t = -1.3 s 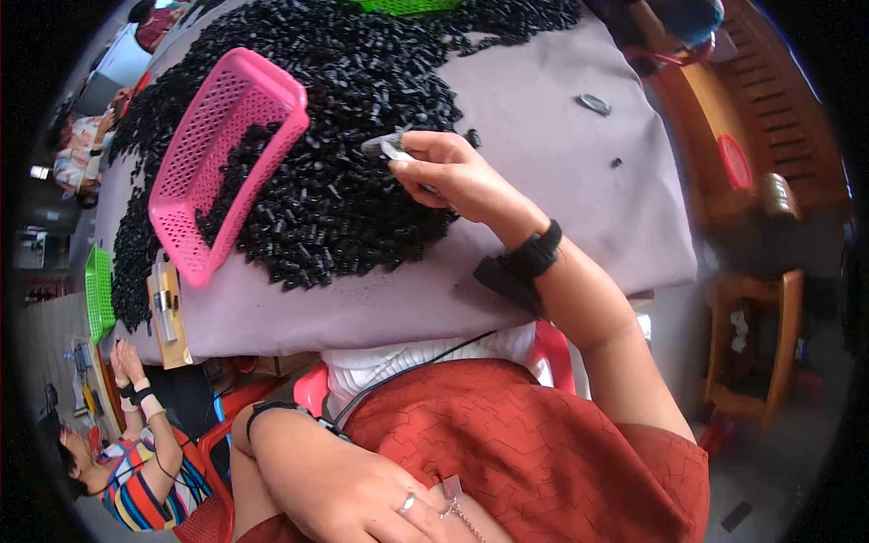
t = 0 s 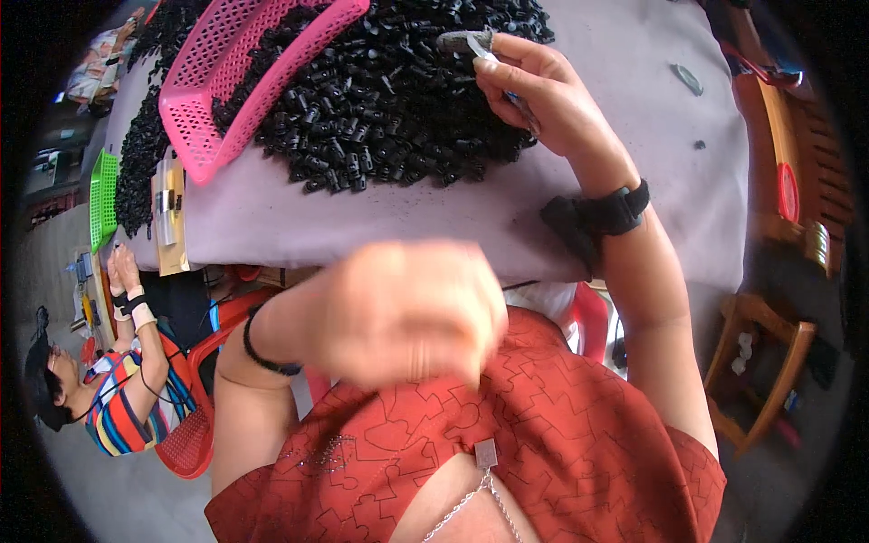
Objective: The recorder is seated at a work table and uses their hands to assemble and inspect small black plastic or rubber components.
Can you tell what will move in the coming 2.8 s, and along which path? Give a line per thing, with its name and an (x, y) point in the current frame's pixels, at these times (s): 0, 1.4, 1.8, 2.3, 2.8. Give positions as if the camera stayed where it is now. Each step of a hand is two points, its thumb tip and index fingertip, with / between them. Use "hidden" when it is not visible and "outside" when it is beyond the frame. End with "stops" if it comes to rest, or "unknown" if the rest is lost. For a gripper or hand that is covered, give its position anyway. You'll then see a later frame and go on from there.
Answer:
small metal trimming knife: (486, 57) (521, 42) (508, 59) (471, 75) (469, 75)
small black plastic component: hidden hidden (464, 66) (447, 82) (452, 85)
left hand: (468, 366)/(451, 369) (473, 119)/(475, 91) (454, 70)/(463, 59) (442, 62)/(467, 64) (442, 69)/(461, 69)
right hand: (477, 62)/(483, 81) (507, 40)/(488, 29) (493, 52)/(473, 40) (464, 89)/(446, 48) (468, 95)/(455, 63)

